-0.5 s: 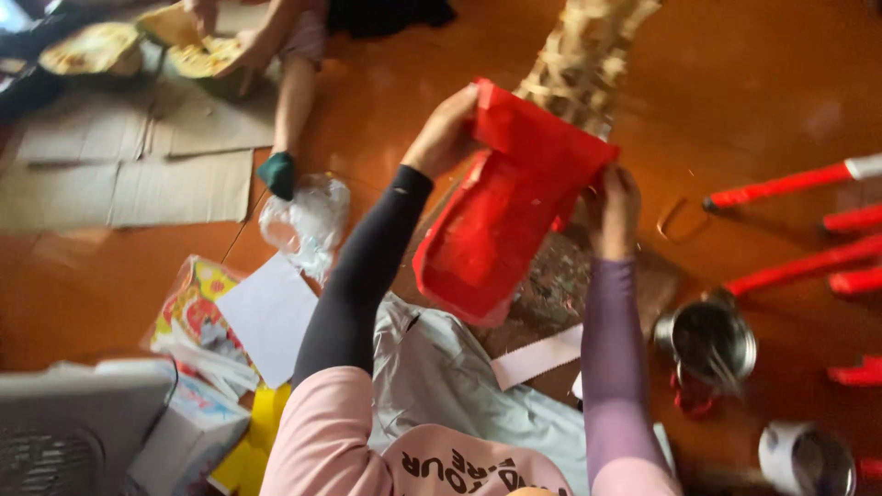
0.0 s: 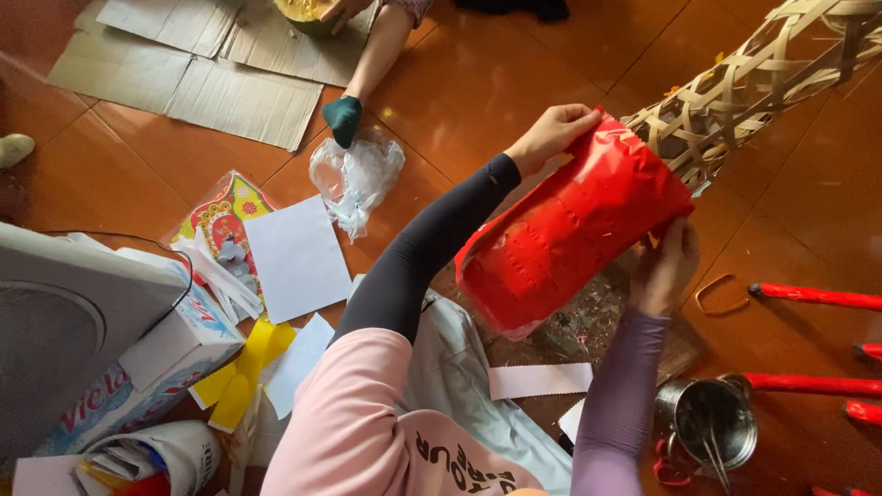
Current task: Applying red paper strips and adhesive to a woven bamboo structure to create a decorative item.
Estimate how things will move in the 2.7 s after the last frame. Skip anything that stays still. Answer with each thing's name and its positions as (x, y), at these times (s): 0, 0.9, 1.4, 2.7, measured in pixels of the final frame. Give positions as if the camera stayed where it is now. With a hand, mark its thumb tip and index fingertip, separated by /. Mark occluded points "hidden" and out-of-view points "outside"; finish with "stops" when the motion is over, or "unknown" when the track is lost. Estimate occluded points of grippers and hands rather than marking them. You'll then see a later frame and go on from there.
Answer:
woven bamboo frame with red paper: (655, 158) (641, 174) (593, 178) (564, 182)
red paper sheet: (606, 193) (614, 198) (582, 195) (553, 215)
left hand: (598, 111)/(599, 127) (596, 121)/(604, 137) (555, 131)/(570, 132) (528, 157)/(550, 170)
right hand: (680, 222)/(672, 213) (695, 208)/(683, 199) (664, 191)/(658, 191) (640, 211)/(640, 213)

